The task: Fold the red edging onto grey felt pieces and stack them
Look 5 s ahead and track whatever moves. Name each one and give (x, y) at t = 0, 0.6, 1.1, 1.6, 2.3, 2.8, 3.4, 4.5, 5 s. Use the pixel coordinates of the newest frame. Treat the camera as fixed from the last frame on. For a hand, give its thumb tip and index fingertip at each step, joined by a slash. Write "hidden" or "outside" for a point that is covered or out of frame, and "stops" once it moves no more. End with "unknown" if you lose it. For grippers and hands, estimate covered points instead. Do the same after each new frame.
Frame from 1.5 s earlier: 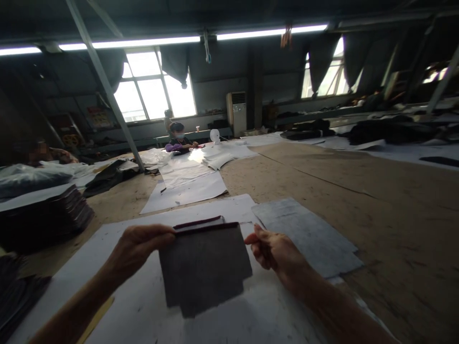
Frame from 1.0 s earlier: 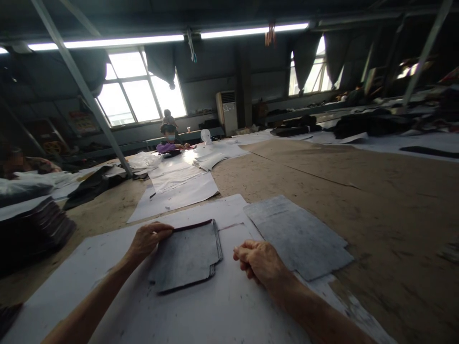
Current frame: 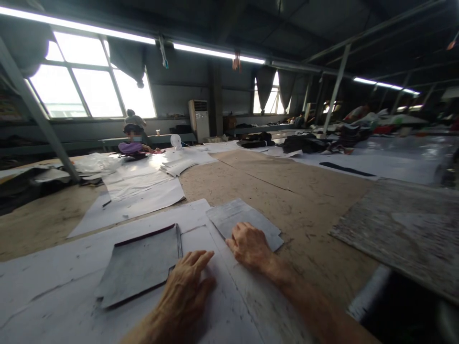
grey felt piece with red edging: (242, 220) (245, 221) (252, 223) (318, 226) outside outside outside (188, 335) outside
left hand: (207, 274)/(214, 254) (233, 264)/(243, 254) (233, 246)/(230, 235) (226, 240)/(225, 232) (174, 321)/(186, 305) (174, 307)/(192, 285) (183, 312)/(202, 305) (186, 309)/(205, 298) (186, 316)/(197, 319)
right hand: (227, 244)/(234, 242) (247, 233)/(248, 244) (257, 215)/(258, 221) (311, 201)/(305, 207) outside (213, 295)/(202, 296) (220, 305)/(212, 305) (240, 305)/(228, 307) (214, 301)/(201, 304)

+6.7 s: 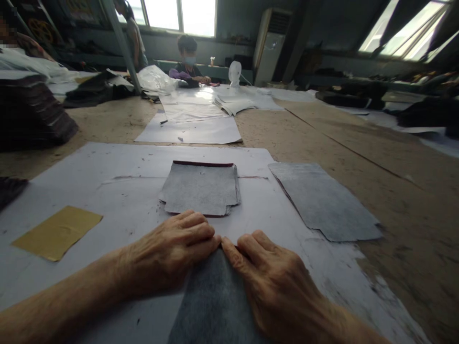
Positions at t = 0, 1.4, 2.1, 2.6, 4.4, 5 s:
grey felt piece with red edging: (215, 301) (216, 318) (212, 317) (224, 281) (200, 192) (209, 191)
grey felt piece with red edging: (324, 201) (324, 201) (324, 201) (324, 201) (324, 201) (319, 192)
left hand: (203, 246)/(225, 245) (185, 289)/(217, 275) (183, 276)/(207, 257) (180, 243)/(185, 235) (184, 156)/(184, 150) (245, 194)/(246, 182)
right hand: (245, 268)/(221, 243) (256, 260)/(226, 239) (235, 291)/(223, 270) (256, 241)/(252, 246) (310, 224)/(309, 219) (337, 210)/(334, 224)

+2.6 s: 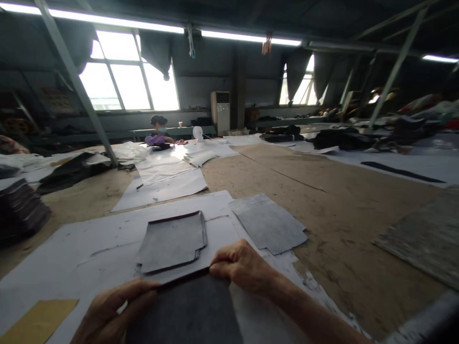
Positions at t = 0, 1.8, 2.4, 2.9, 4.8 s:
grey felt piece with red edging: (186, 313) (170, 245) (170, 241) stops
grey felt piece with red edging: (268, 224) (268, 224) (263, 217) (268, 219) (409, 220)
left hand: (152, 297)/(159, 290) (156, 217)/(156, 211) (206, 236)/(206, 226) (253, 237)/(255, 233) unknown
right hand: (212, 273)/(211, 279) (255, 246)/(256, 242) (272, 229)/(276, 241) (272, 243)/(269, 244) (423, 199)/(425, 202)

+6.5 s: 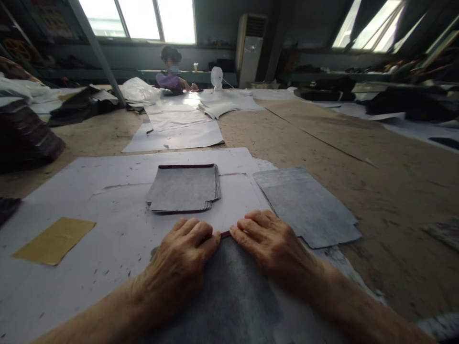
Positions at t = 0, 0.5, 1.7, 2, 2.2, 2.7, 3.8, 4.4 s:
grey felt piece with red edging: (222, 294) (225, 295) (199, 297) (187, 298) (186, 300) (183, 298) stops
left hand: (209, 242)/(224, 242) (208, 244)/(225, 241) (181, 251)/(200, 247) (181, 253)/(190, 262) (170, 250)/(186, 250) (151, 260)/(172, 255) (136, 298)/(161, 273) (135, 300)/(158, 273)
right hand: (240, 238)/(231, 233) (249, 235)/(236, 230) (226, 251)/(212, 236) (204, 249)/(193, 247) (202, 250)/(191, 248) (198, 254)/(184, 245) (184, 253)/(156, 249) (184, 247)/(156, 240)

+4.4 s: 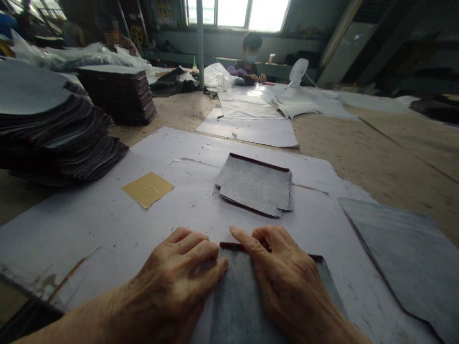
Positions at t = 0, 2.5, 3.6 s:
grey felt piece with red edging: (258, 308) (254, 206) (273, 192)
left hand: (210, 282)/(232, 267) (240, 154)/(228, 153) (242, 154)/(243, 148)
right hand: (257, 252)/(232, 231) (373, 192)/(333, 214) (321, 213)/(313, 221)

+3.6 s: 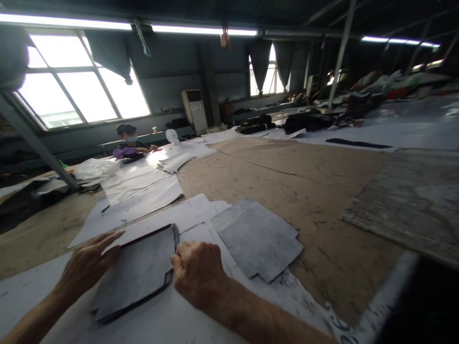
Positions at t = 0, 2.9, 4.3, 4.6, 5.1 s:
grey felt piece with red edging: (257, 238) outside outside outside outside
left hand: (119, 244)/(123, 234) (161, 332)/(176, 319) (140, 335)/(160, 311) (134, 304)/(144, 289) (167, 339)/(187, 320)
right hand: (176, 257)/(179, 265) outside (201, 323)/(199, 322) stops

